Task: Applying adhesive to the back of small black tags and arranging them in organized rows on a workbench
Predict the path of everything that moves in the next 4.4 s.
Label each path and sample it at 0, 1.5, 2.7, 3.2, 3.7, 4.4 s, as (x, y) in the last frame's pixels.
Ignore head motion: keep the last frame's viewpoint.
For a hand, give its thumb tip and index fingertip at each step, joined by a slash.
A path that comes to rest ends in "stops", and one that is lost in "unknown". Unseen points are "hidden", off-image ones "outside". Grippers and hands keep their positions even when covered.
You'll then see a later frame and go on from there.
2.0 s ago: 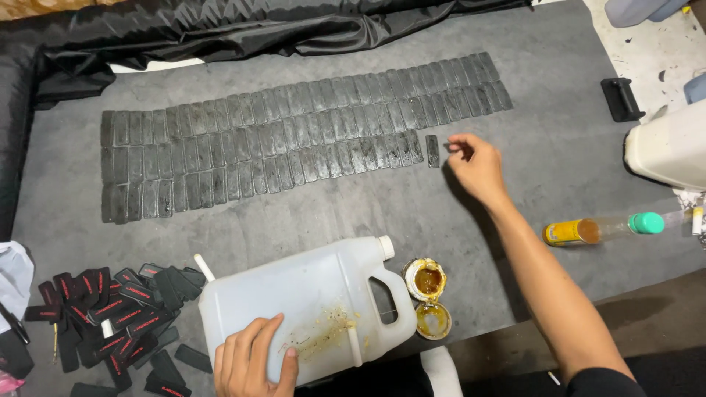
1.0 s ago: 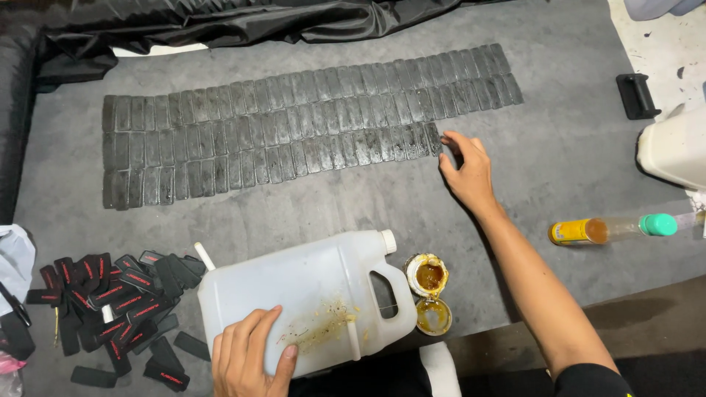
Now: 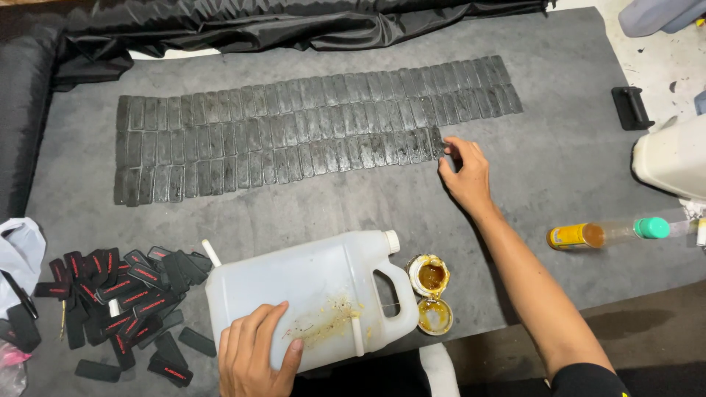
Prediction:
white glue applicator stick: (357, 334) (357, 334) (392, 337) (372, 331) (373, 326) (377, 327)
small stack of black tags: (170, 369) (170, 369) (170, 369) (165, 368) (153, 372) (169, 355)
left hand: (296, 340)/(284, 305) (295, 340)/(282, 308) outside/(184, 382) (167, 371)/(137, 370) (141, 375)/(133, 368) (177, 359)/(148, 352)
right hand: (445, 158)/(445, 142) (458, 163)/(454, 151) (392, 347)/(396, 341) (376, 344)/(386, 339) (378, 341)/(387, 335) (382, 337)/(390, 333)

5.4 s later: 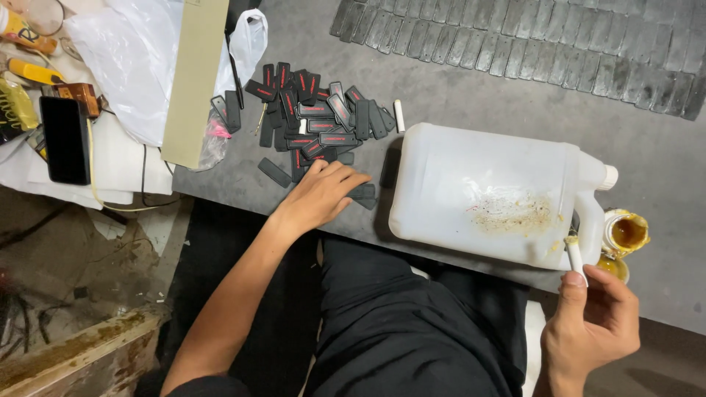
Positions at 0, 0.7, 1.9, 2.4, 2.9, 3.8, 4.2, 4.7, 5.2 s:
white glue applicator stick: (576, 259) (577, 255) (571, 249) (575, 248) (600, 200) (648, 225) (676, 261) (672, 262) (639, 232)
small stack of black tags: (360, 192) (384, 167) (377, 188) (373, 175) (485, 181) (486, 164) (491, 162) (493, 161) (488, 164)
left hand: (349, 203)/(367, 179) (393, 175)/(384, 157) (381, 196)/(376, 182) (370, 187)/(371, 169) (488, 189)/(498, 174) (505, 179)/(507, 147) (493, 183)/(516, 155) (496, 175)/(508, 153) (521, 228)/(523, 213)
right hand: (579, 272)/(594, 272) (582, 268)/(597, 266) (574, 261)/(589, 260) (582, 262)/(592, 256) (603, 218)/(598, 197) (651, 248)/(650, 227) (693, 283)/(684, 274) (682, 268)/(692, 264) (628, 229)/(640, 228)

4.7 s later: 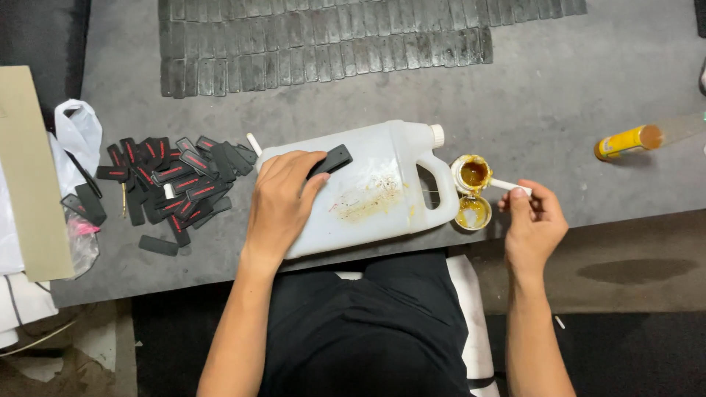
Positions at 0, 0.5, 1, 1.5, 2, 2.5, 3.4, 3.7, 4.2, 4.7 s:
white glue applicator stick: (509, 186) (477, 172) (494, 189) (462, 197) (371, 188) (346, 203) (358, 210) (355, 213) (377, 184) (345, 203)
left hand: (325, 175)/(324, 153) (363, 213)/(359, 200) (353, 211)/(352, 204) (341, 210)/(339, 209) (331, 209)/(328, 216) (306, 204)/(309, 219) stops
right hand: (517, 188)/(524, 182) (470, 172)/(478, 168) (495, 187)/(495, 186) (467, 195)/(472, 186) (371, 186)/(374, 183) (351, 205)/(349, 204) (361, 213)/(356, 211) (357, 216)/(352, 216) (373, 190)/(369, 190) (345, 206)/(341, 204)

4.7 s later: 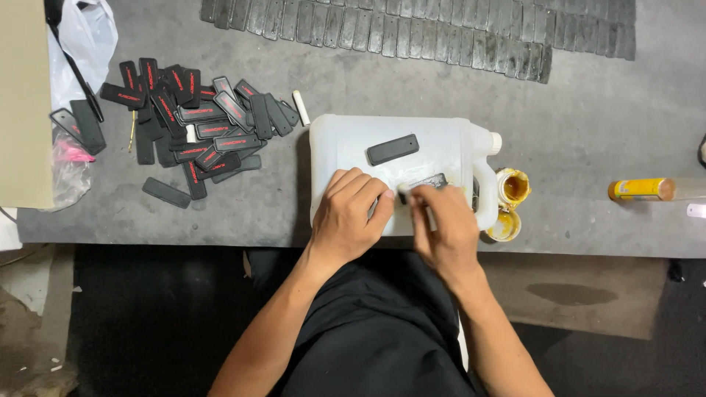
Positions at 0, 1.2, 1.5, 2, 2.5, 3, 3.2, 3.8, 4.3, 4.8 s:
white glue applicator stick: (414, 194) (462, 195) (452, 190) (451, 196) (429, 195) (454, 189) (423, 204) (458, 193) (487, 217) (483, 224)
left hand: (389, 189)/(381, 206) (390, 191)/(381, 206) (390, 191)/(381, 207) (392, 191)/(381, 208) (392, 191)/(381, 208) (392, 191)/(382, 206) (393, 191)/(386, 203) (399, 197)/(403, 185) (408, 206)/(408, 192) (409, 208)/(408, 198)
right hand: (412, 197)/(410, 194) (468, 196)/(464, 197) (462, 201)/(452, 202) (460, 202)/(455, 199) (433, 201)/(430, 200) (463, 193)/(458, 194) (427, 212)/(423, 211) (465, 199)/(460, 198) (490, 224)/(497, 228) (481, 233)/(491, 236)

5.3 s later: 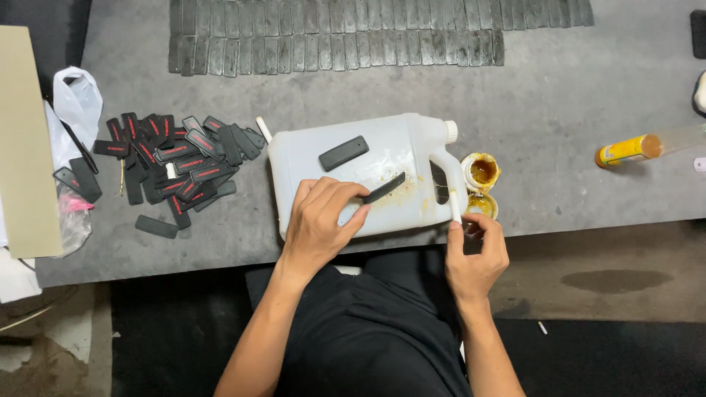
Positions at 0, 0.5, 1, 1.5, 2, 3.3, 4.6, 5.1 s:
small black tag: (384, 189) (411, 194) (448, 204) (529, 79) (509, 50) (507, 50) (500, 47) (510, 47)
left hand: (368, 204)/(368, 194) (402, 220)/(394, 198) (445, 233)/(434, 213) (407, 189)/(404, 165) (402, 188)/(400, 161) (405, 191)/(401, 164) (403, 193)/(400, 166) (372, 196)/(369, 166)
right hand: (456, 220)/(467, 218) (442, 225)/(433, 219) (461, 211)/(447, 216) (541, 84)/(535, 94) (523, 53)/(524, 58) (523, 43)/(514, 49) (513, 39)/(516, 46) (509, 121)/(503, 131)

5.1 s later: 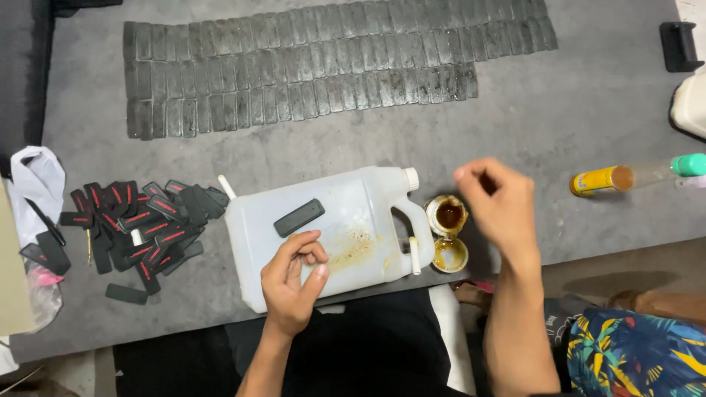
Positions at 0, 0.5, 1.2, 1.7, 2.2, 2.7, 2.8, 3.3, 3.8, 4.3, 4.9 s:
white glue applicator stick: (415, 256) (412, 261) (518, 279) (429, 266) (482, 302) (551, 265) (565, 257) (455, 214) (468, 225) (551, 231) (387, 257)
small black tag: hidden hidden hidden hidden (294, 231) (336, 254) (338, 252) (339, 253) (335, 257) (332, 256) (321, 263)
left hand: (322, 265)/(317, 235) (289, 237)/(280, 216) (278, 236)/(273, 216) (273, 233)/(268, 216) (278, 245)/(274, 231) (328, 268)/(327, 262) (331, 269)/(330, 262) (327, 268)/(327, 266) (317, 267)/(318, 270) (317, 270)/(317, 267) (299, 272)/(305, 263)
right hand: (461, 172)/(457, 181) (413, 272)/(418, 263) (526, 302)/(537, 290) (436, 274)/(439, 270) (496, 311)/(501, 300) unknown

